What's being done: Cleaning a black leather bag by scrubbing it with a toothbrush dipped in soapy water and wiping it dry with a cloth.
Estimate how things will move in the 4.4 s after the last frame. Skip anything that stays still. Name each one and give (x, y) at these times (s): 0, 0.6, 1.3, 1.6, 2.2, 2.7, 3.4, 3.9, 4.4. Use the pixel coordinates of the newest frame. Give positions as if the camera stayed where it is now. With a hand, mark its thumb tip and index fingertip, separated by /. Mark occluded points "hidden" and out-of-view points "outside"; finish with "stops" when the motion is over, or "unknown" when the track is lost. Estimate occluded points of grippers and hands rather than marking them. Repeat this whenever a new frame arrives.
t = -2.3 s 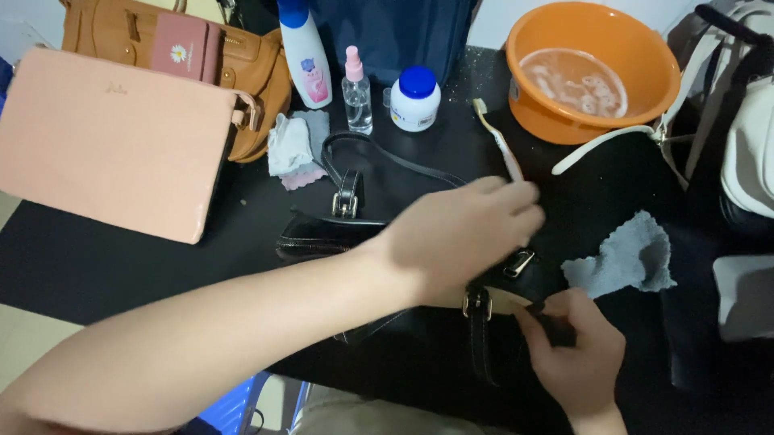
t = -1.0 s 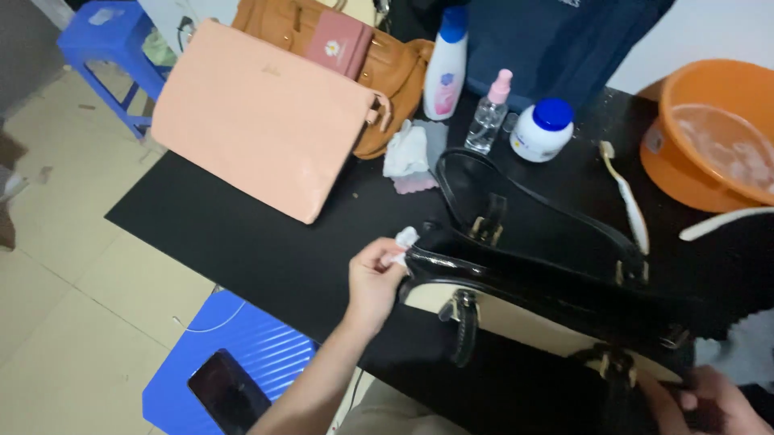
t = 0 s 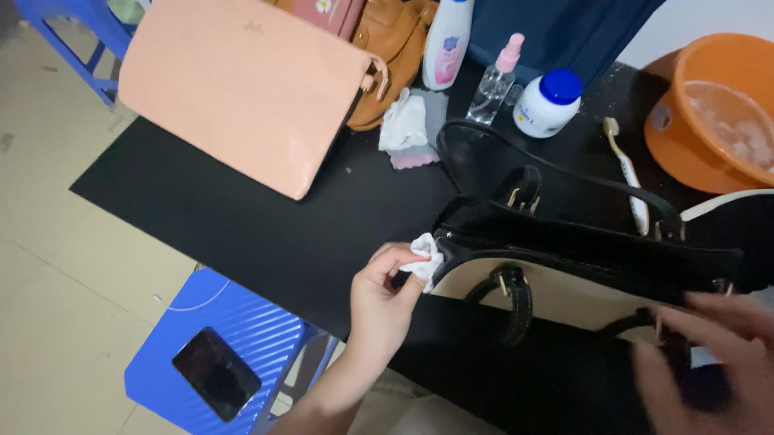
black and cream leather handbag: (580, 263) (544, 282) (541, 273) (541, 277) (546, 278) (545, 276) (549, 280) stops
small white wipe: (424, 260) (433, 259) (436, 282) (432, 263) (454, 228) (465, 241) (463, 286) (429, 290) (433, 264)
left hand: (427, 271)/(429, 263) (431, 275)/(435, 267) (422, 289)/(432, 278) (427, 275)/(437, 261) (437, 237)/(453, 225) (456, 251)/(461, 249) (457, 290)/(457, 301) (440, 287)/(436, 285) (427, 254)/(439, 258)
right hand: (618, 333)/(636, 292) (558, 304)/(551, 286) (564, 290)/(553, 273) (557, 293)/(552, 279) (554, 305)/(548, 287) (552, 302)/(548, 286) (551, 319)/(544, 292) stops

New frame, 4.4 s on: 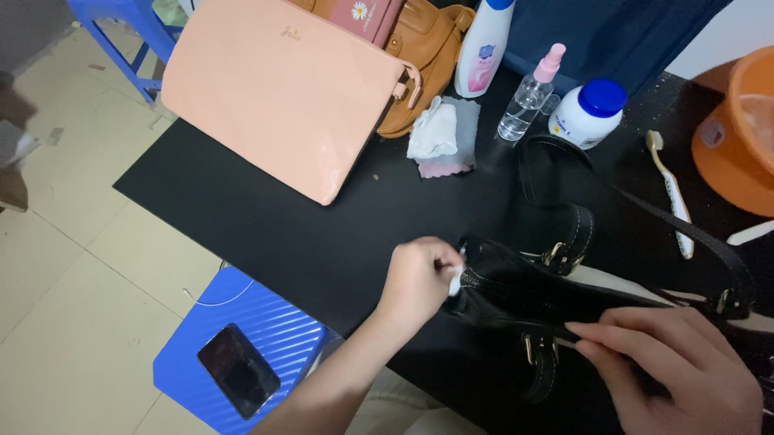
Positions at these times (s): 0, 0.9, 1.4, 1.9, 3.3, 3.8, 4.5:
black and cream leather handbag: (587, 304) (641, 325) (641, 325) (641, 325) (641, 325) (655, 329) (568, 312)
small white wipe: (456, 278) (604, 315) outside stops
grey-green cleaning cloth: hidden outside outside outside outside outside (677, 369)
left hand: (450, 268)/(463, 273) (711, 363)/(740, 372) (409, 286)/(434, 264) unknown
right hand: (578, 346)/(572, 321) (742, 361)/(755, 326) outside outside outside outside (689, 408)/(681, 361)

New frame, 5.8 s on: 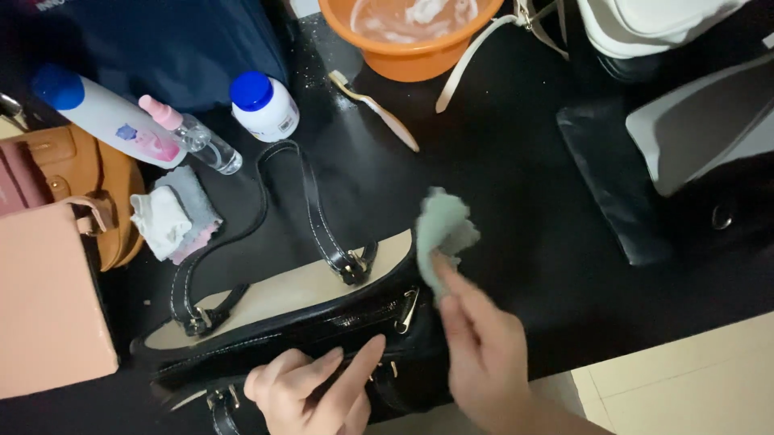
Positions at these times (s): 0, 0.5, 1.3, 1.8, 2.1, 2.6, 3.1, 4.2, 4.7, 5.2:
black and cream leather handbag: (290, 329) (285, 331) (289, 323) (285, 330) (277, 332) outside outside (276, 326) (279, 337) (273, 345)
grey-green cleaning cloth: (443, 232) (460, 303) (461, 316) (447, 252) (493, 300) (430, 371) (503, 209) (422, 263) (388, 280) (343, 308)
left hand: (328, 358)/(378, 337) (348, 331)/(373, 326) (326, 338)/(368, 324) (327, 345)/(371, 324) (328, 352)/(365, 328) (430, 379)/(381, 353) (221, 275)/(228, 291) (407, 244)/(402, 237) (417, 349)/(414, 321) (366, 337)/(356, 358)
right hand: (451, 296)/(441, 258) (472, 339)/(454, 328) (477, 334)/(452, 306) (438, 294)/(420, 266) (516, 308)/(489, 291) (485, 425)/(449, 311) (678, 146)/(647, 149) (424, 247)/(408, 244) (432, 324)/(441, 303) (429, 323)/(438, 313)

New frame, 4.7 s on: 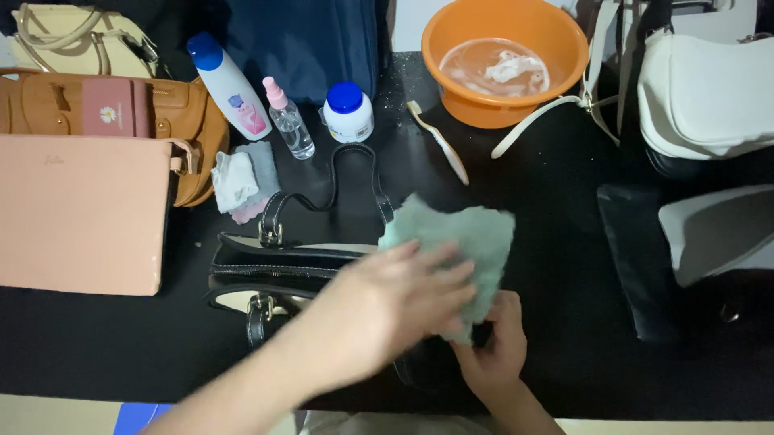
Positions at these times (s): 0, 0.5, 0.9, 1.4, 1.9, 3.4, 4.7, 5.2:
black and cream leather handbag: (339, 284) (335, 287) (333, 285) (342, 291) (336, 289) (331, 283) (276, 269) (297, 275)
grey-green cleaning cloth: (453, 254) (398, 275) (359, 267) (285, 268) (312, 204) (345, 257) (349, 268) (356, 275)
left hand: (463, 313)/(465, 291) (412, 303)/(397, 319) (352, 296)/(356, 303) (271, 302)/(282, 298) (309, 274)/(308, 213) (366, 305)/(350, 296) (321, 278)/(312, 267) (321, 278)/(326, 267)
right hand: (453, 326)/(466, 309) (452, 322)/(462, 316) (453, 314)/(465, 307) (453, 312)/(464, 303) (454, 306)/(464, 299) (456, 303)/(470, 287) (369, 284)/(359, 255) (381, 287)/(382, 267)

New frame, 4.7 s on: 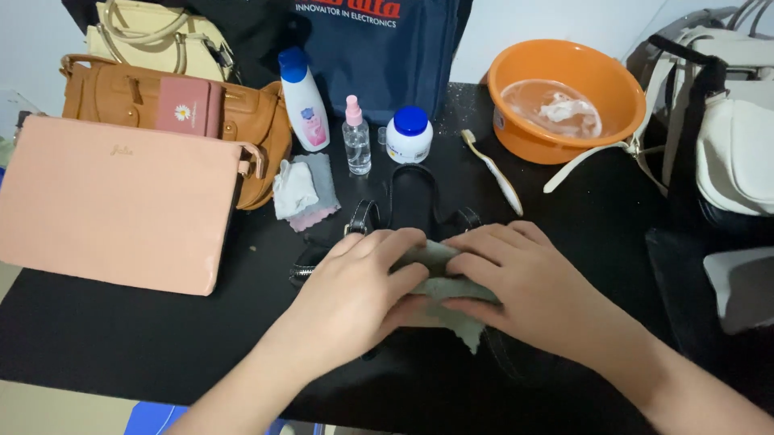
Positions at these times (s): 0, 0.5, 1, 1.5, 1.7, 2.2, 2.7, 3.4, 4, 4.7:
black and cream leather handbag: (417, 288) (420, 297) (427, 296) (425, 295) (428, 295) (436, 304) (407, 281) (402, 290) (405, 283) (460, 272)
grey-green cleaning cloth: (445, 290) (443, 298) (449, 297) (446, 296) (447, 291) (439, 304) (419, 287) (385, 289) (469, 293) (468, 259)
left hand: (424, 298)/(414, 286) (411, 297)/(415, 287) (399, 293)/(425, 289) (397, 287)/(416, 288) (409, 287)/(429, 287) (390, 293)/(393, 286) (290, 304)/(294, 236) (302, 305)/(316, 256) (304, 302)/(312, 252) (378, 275)/(379, 229)
right hand: (458, 307)/(450, 277) (466, 312)/(468, 291) (465, 294)/(452, 282) (465, 296)/(470, 290) (462, 289)/(457, 283) (479, 316)/(476, 294) (428, 300)/(429, 284) (398, 308)/(397, 288) (478, 305)/(474, 284) (485, 281)/(476, 264)

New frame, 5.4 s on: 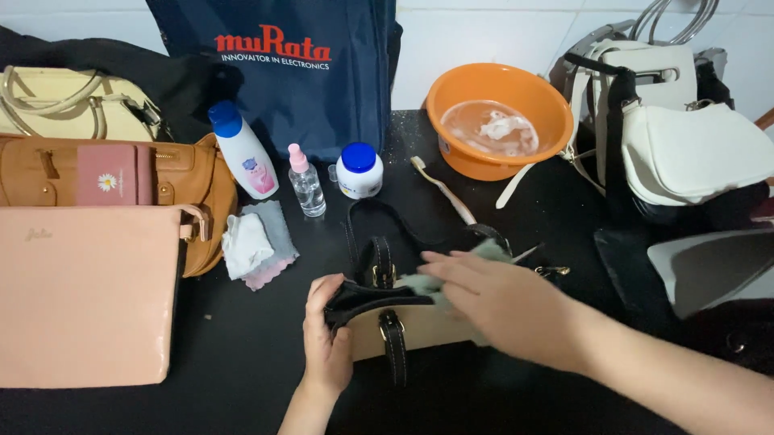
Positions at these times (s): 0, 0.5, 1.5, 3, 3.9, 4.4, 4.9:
black and cream leather handbag: (429, 304) (443, 309) (456, 301) (440, 308) (432, 300) (437, 301) (433, 307)
grey-green cleaning cloth: (447, 278) (447, 291) (457, 285) (427, 295) (391, 293) (472, 299) (419, 291)
left hand: (344, 316)/(340, 278) (334, 338)/(325, 267) (410, 262)/(412, 249) (390, 314)/(378, 302) (382, 316)/(374, 313) (385, 312)/(378, 310) (388, 312)/(379, 309)
right hand: (457, 304)/(439, 294) (500, 263)/(499, 259) (492, 245)/(507, 235) (446, 317)/(445, 298) (411, 316)/(401, 298) (499, 303)/(490, 289) (449, 309)/(430, 288)

